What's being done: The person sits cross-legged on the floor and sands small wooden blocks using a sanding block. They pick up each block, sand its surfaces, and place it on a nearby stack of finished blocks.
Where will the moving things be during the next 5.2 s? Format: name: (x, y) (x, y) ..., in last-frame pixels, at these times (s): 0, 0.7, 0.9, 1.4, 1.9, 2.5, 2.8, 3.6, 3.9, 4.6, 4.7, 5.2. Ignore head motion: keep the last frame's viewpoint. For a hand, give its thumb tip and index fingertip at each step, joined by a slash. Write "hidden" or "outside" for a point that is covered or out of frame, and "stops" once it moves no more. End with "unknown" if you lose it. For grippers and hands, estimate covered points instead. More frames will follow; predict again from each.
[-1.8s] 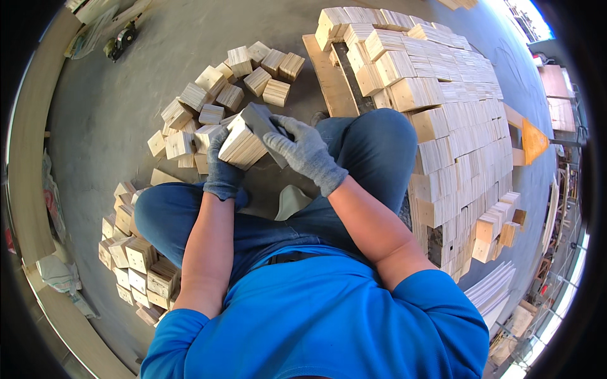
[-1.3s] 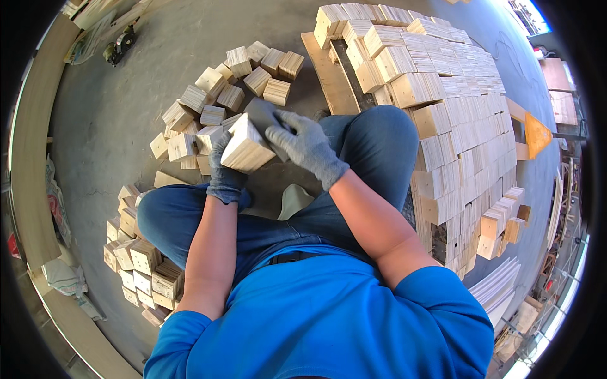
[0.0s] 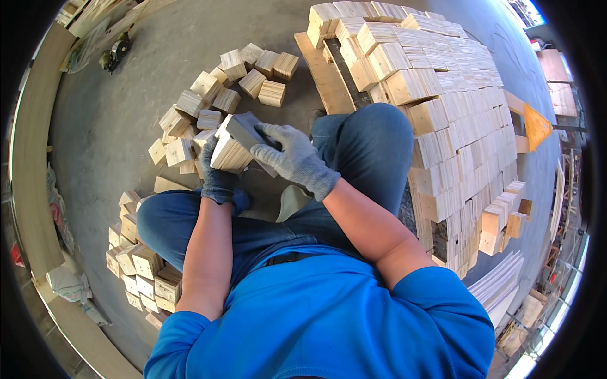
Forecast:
dark sanding block: (252, 140) (270, 117) (270, 119) (262, 127) (269, 116) (294, 83) (429, 93) (455, 158) (456, 167) stops
layered wooden block: (231, 148) (237, 141) (245, 142) (246, 140) (256, 141) (226, 141) (229, 140) (230, 138) (232, 116) (405, 173) (405, 175) (411, 198)
left hand: (211, 138)/(231, 128) (219, 143)/(232, 128) (249, 151)/(226, 120) (261, 155)/(229, 117) (259, 159)/(230, 117) (229, 143)/(196, 129) (231, 139)/(200, 126) (224, 137)/(201, 123) (222, 114)/(207, 93) (409, 182)/(412, 133) (409, 174)/(411, 133) (406, 140)/(405, 129)
right hand: (255, 149)/(262, 124) (272, 122)/(277, 108) (273, 121)/(277, 107) (265, 141)/(274, 119) (270, 123)/(280, 110) (296, 93)/(309, 77) (420, 104)/(440, 94) (447, 159)/(468, 156) (423, 124)/(451, 110) (408, 186)/(420, 154) (409, 188)/(421, 161) (406, 211)/(430, 189)

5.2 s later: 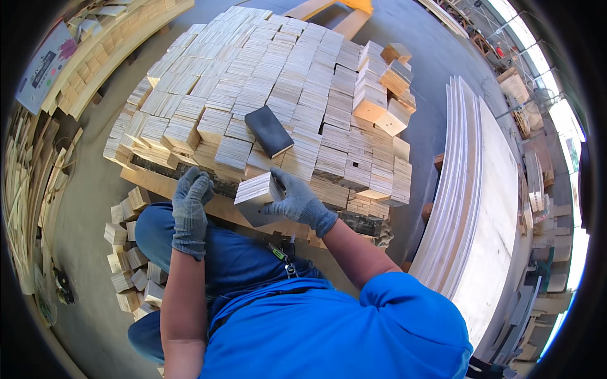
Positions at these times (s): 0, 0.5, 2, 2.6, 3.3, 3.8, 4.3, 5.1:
layered wooden block: (260, 198) (263, 202) (266, 214) (175, 159) (131, 96) (148, 96) stops
left hand: (198, 178)/(197, 168) (194, 177)/(192, 168) (175, 198)/(171, 186) (110, 294)/(108, 286) (137, 280)/(130, 274) (142, 273)/(134, 267) (141, 272)/(133, 266) (152, 291)/(148, 288)
right hand: (262, 214)/(271, 169) (267, 215)/(273, 176) (274, 221)/(272, 185) (186, 169)/(185, 119) (146, 90)/(127, 81) (151, 79)/(150, 81) (153, 79)/(153, 79) (250, 119)/(245, 93)

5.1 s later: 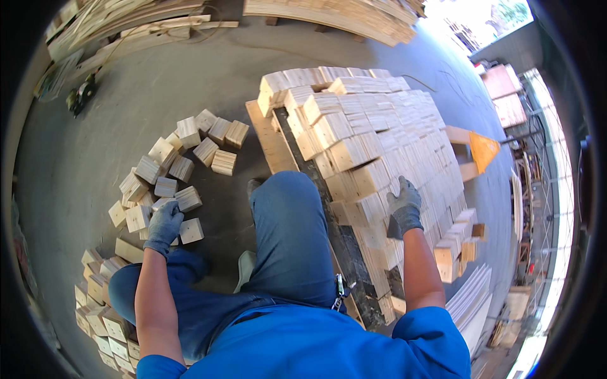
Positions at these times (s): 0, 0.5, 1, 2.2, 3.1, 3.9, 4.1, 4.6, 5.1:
dark sanding block: (395, 226) (400, 208) (400, 208) (400, 211) (402, 210) (400, 212) (400, 211) (411, 199) (192, 214)
layered wooden block: (162, 206) (162, 206) (162, 206) (162, 206) (166, 202) (167, 209) (168, 207) (168, 206) (178, 228)
left hand: (180, 213)/(177, 207) (184, 220)/(179, 215) (182, 230)/(177, 228) (182, 241)/(177, 236) (180, 229)/(159, 219) (163, 216)/(150, 208) (160, 207)/(150, 203) (146, 195)/(160, 180) (159, 207)/(180, 191)
right hand: (390, 195)/(402, 176) (386, 215)/(410, 203) (391, 206)/(408, 197) (384, 220)/(408, 214) (395, 217)/(416, 211) (389, 218)/(413, 214) (388, 215)/(413, 210) (402, 198)/(420, 190) (199, 226)/(206, 182)

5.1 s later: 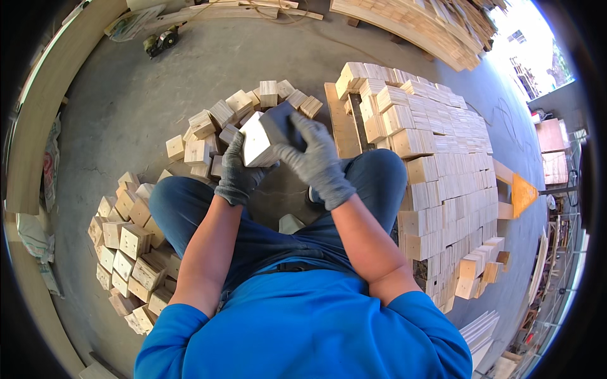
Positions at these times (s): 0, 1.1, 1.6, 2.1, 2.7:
dark sanding block: (283, 128) (272, 155) (280, 129) (290, 113) (288, 120)
layered wooden block: (261, 140) (260, 141) (268, 149) (273, 152) (276, 155)
left hand: (237, 131)/(259, 128) (237, 133)/(260, 129) (244, 136)/(268, 135) (248, 138)/(272, 139) (254, 141)/(275, 143)
right hand: (278, 147)/(296, 114) (271, 174)/(282, 143) (277, 144)/(291, 117) (287, 123)/(303, 104) (285, 131)/(301, 111)

